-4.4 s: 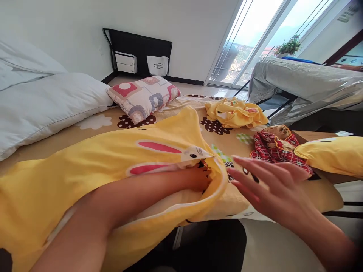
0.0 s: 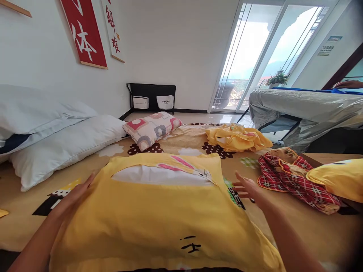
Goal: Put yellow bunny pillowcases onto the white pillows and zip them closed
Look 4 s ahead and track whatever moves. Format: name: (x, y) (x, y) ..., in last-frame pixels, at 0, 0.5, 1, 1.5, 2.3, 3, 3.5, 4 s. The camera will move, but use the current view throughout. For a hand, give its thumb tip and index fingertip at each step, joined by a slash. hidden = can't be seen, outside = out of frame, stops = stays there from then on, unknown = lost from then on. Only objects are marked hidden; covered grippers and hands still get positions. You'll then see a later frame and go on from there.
pillow in yellow bunny pillowcase: (159, 208) (169, 200) (166, 164) (161, 202) (163, 206) (159, 206) (160, 203) (159, 212)
right hand: (232, 176)/(231, 182) (239, 183)/(234, 181) unknown

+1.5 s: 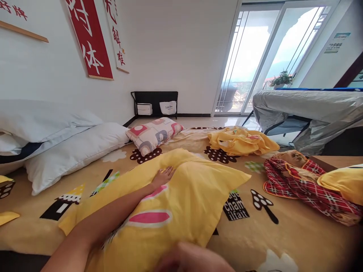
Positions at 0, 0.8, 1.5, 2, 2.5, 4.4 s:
pillow in yellow bunny pillowcase: (162, 208) (163, 212) (159, 212) (158, 208) (160, 219) (151, 224)
left hand: (175, 173)/(179, 169) (164, 174)/(162, 178) (140, 193)/(137, 198) (115, 153)/(116, 155) (129, 183)/(125, 189) unknown
right hand: (156, 250)/(148, 255) (168, 188)/(169, 176) (212, 174)/(216, 181) (231, 192)/(231, 200) (235, 219)/(238, 222) (214, 174)/(209, 170)

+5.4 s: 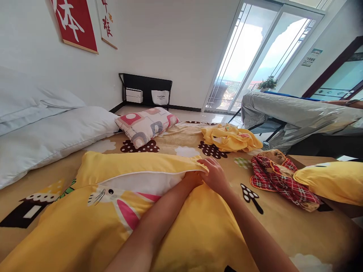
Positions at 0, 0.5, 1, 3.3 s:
right hand: (202, 171)/(196, 163) (204, 162)/(196, 158) (206, 161)/(201, 158) (213, 162)/(203, 155)

